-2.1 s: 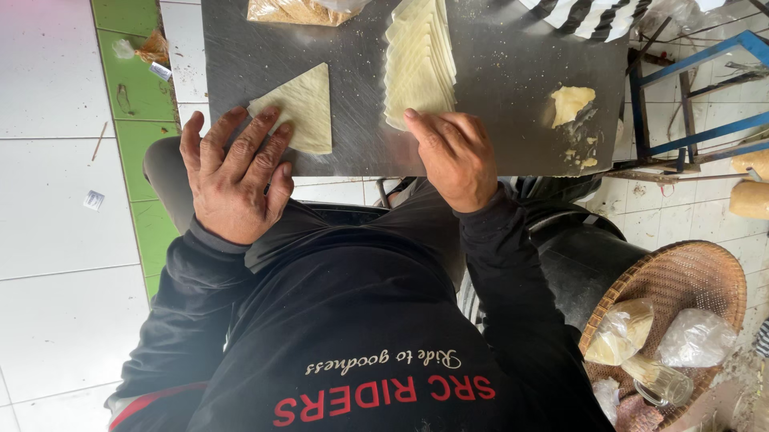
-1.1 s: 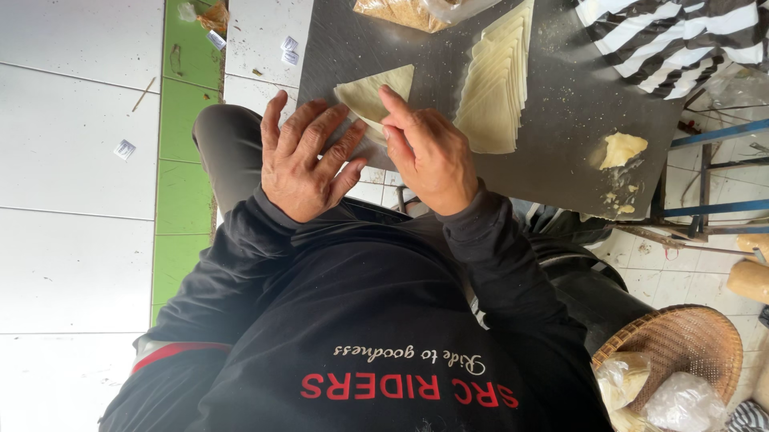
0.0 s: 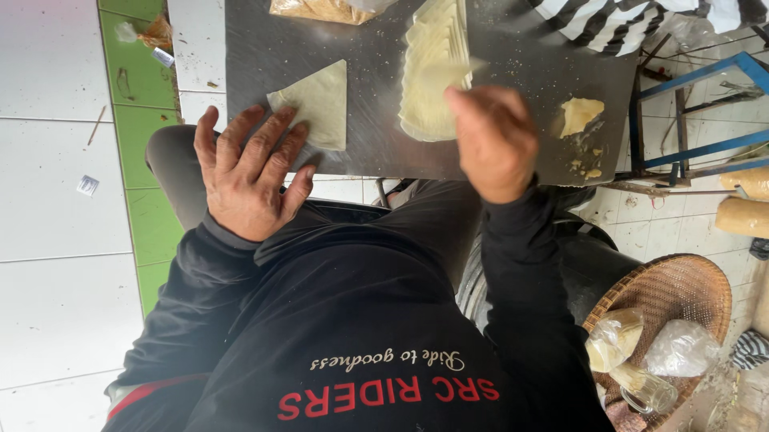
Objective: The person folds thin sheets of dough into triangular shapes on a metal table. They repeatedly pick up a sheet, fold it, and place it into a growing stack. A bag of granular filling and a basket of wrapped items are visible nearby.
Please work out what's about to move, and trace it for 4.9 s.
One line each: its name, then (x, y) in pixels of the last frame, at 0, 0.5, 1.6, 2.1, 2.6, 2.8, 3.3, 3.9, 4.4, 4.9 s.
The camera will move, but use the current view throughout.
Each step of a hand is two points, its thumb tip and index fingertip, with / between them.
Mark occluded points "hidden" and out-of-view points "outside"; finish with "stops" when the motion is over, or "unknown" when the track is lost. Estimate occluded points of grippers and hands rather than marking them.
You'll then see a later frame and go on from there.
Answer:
triangular dough sheet: (445, 76) (434, 110) (444, 126) (444, 126) (444, 126) (444, 126) (444, 126) hidden hidden hidden
triangular dough sheet: (316, 106) (316, 106) (316, 106) (327, 100) (359, 200) (393, 204) (447, 109) (422, 133) (423, 132) (419, 138)
left hand: (313, 163)/(301, 127) (314, 160)/(302, 126) (309, 159)/(292, 129) (308, 146)/(296, 109) (359, 195)/(357, 190) (376, 197)/(374, 191) (446, 111)/(447, 103) (402, 159)/(424, 140) (409, 162)/(429, 140) (420, 128)/(419, 111)
right hand: (456, 104)/(459, 85) (431, 144)/(430, 134) (400, 156)/(413, 131) (338, 141)/(325, 109) (378, 242)/(407, 145) (395, 222)/(424, 162) (477, 123)/(486, 111) (441, 163)/(442, 155) (443, 163)/(442, 153) (507, 167)/(510, 146)

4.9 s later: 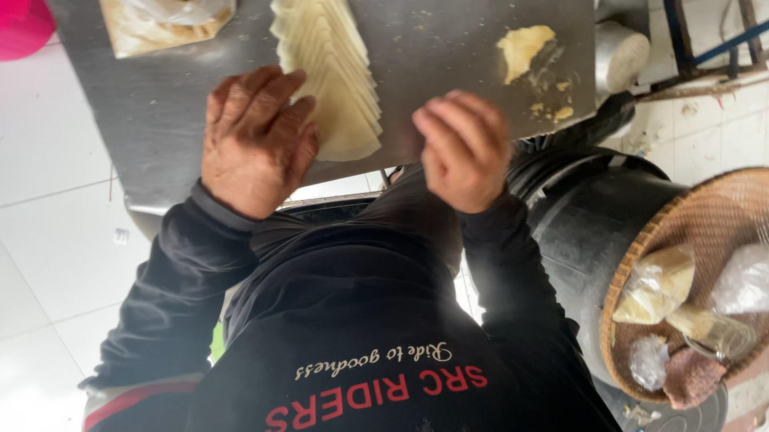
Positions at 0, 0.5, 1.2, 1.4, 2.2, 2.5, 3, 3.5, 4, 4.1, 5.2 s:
left hand: (314, 122)/(306, 104) (303, 115)/(297, 97) (306, 114)/(301, 94) (304, 115)/(301, 94) (303, 126)/(295, 88) stops
right hand: (439, 130)/(426, 108) (547, 88)/(524, 59) (544, 74)/(527, 59) (549, 75)/(528, 70) (368, 103)/(334, 99) (374, 91)/(341, 78) (368, 113)/(331, 93) (368, 124)/(325, 100) (362, 101)/(321, 80) (361, 93)/(323, 72) (346, 24)/outside

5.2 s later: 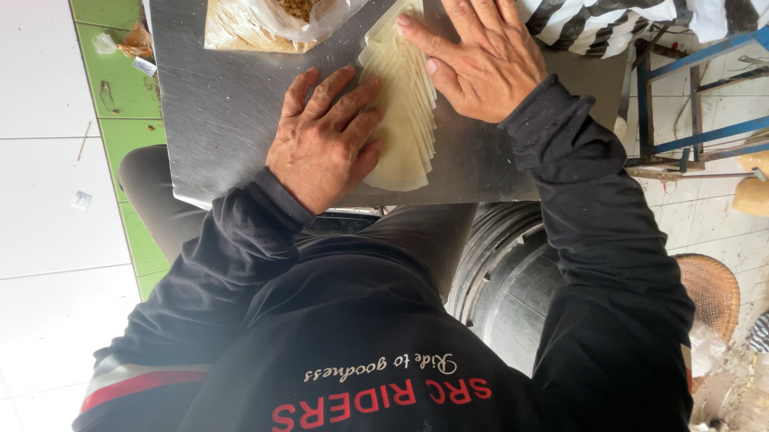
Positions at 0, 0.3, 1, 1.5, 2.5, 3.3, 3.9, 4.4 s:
right hand: (437, 60)/(410, 23) (437, 46)/(408, 3) (442, 35)/outside (446, 27)/outside (438, 33)/outside (451, 27)/outside (448, 57)/(412, 39) (456, 57)/(432, 7)

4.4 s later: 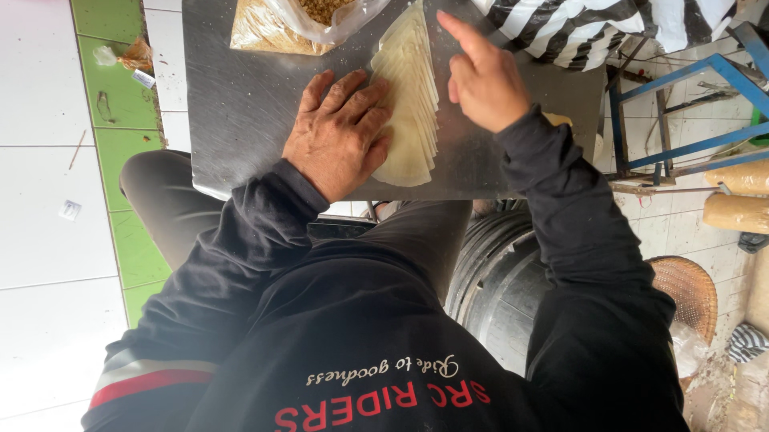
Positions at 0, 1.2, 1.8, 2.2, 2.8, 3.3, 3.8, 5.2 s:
left hand: (386, 137)/(386, 107) (382, 137)/(386, 114) (377, 132)/(381, 123) (381, 136)/(390, 130) (373, 165)/(381, 153) (371, 166)/(383, 149) (374, 168)/(382, 148) (344, 104)/(342, 52)
right hand: (460, 63)/(439, 18) (497, 160)/(461, 145) (537, 187)/(501, 177) (532, 205)/(503, 185) (411, 156)/(419, 156) (450, 183)/(435, 166) (431, 109)/(443, 69) outside

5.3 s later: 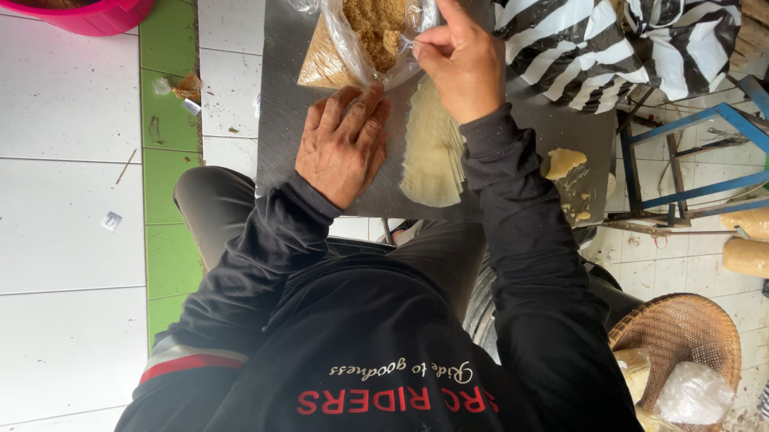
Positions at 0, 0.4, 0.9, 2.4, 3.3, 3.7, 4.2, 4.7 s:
small plastic spoon: (401, 42) (445, 122) (444, 188) (445, 194) (452, 194) (461, 152) hidden hidden
left hand: (380, 137)/(384, 97) (392, 181)/(396, 165) (413, 201)/(425, 181) (409, 209)/(428, 189) (404, 209)/(421, 190) (408, 205)/(408, 192) (403, 205)/(398, 193) (415, 207)/(398, 200)
right hand: (421, 46)/outside (462, 128)/(486, 81) (460, 183)/(460, 165) (467, 196)/(460, 183) (469, 202)/(467, 189) (479, 155)/(492, 129) (445, 82)/(446, 67) (454, 209)/(488, 176)

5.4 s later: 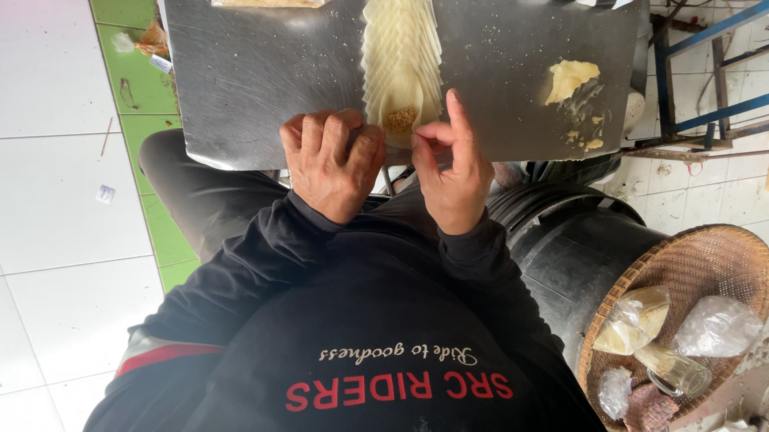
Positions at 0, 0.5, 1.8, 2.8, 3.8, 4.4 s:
triangular dough sheet: (400, 114) (401, 115) (400, 110) (402, 106) (407, 98) (407, 95)
left hand: (379, 138)/(377, 126) (376, 155)/(386, 128) (381, 118)/(388, 105) (390, 116)/(396, 103) (393, 99)/(396, 98) (392, 102)/(391, 99)
right hand: (416, 139)/(454, 91) (410, 143)/(442, 96) (415, 124)/(415, 66) (409, 122)/(412, 75) (411, 111)/(418, 65) (414, 104)/(421, 59)

